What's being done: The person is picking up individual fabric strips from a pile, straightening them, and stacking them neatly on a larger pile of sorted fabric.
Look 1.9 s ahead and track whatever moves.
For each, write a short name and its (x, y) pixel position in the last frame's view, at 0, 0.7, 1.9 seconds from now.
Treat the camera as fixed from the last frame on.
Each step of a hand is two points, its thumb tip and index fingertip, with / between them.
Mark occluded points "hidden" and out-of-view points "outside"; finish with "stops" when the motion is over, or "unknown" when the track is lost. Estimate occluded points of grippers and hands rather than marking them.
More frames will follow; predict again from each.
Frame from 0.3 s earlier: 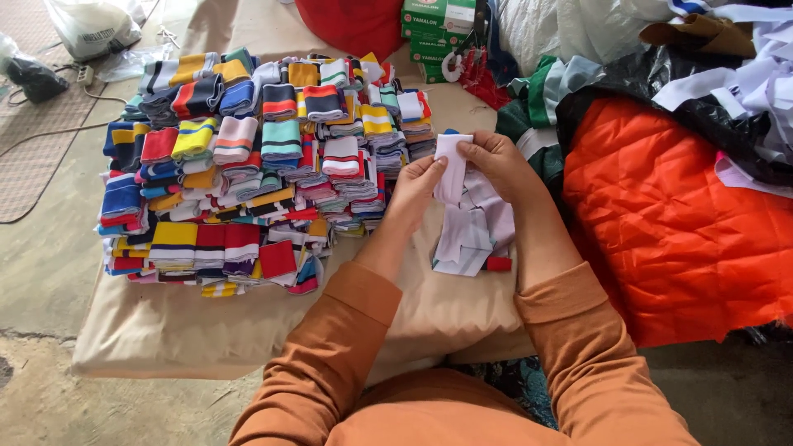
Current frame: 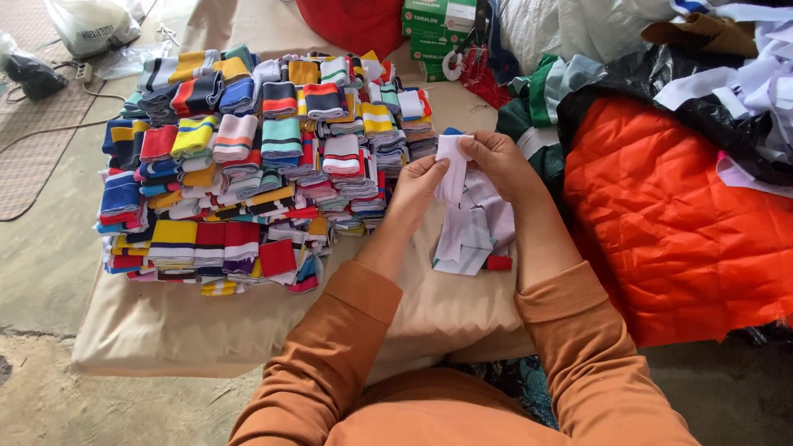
white fabric strip: (451, 166) (448, 176) (447, 190)
left hand: (448, 158)/(452, 158) (440, 159)/(445, 159) (434, 153)/(440, 136)
right hand: (455, 141)/(447, 144) (450, 166)/(439, 158) (456, 140)/(440, 135)

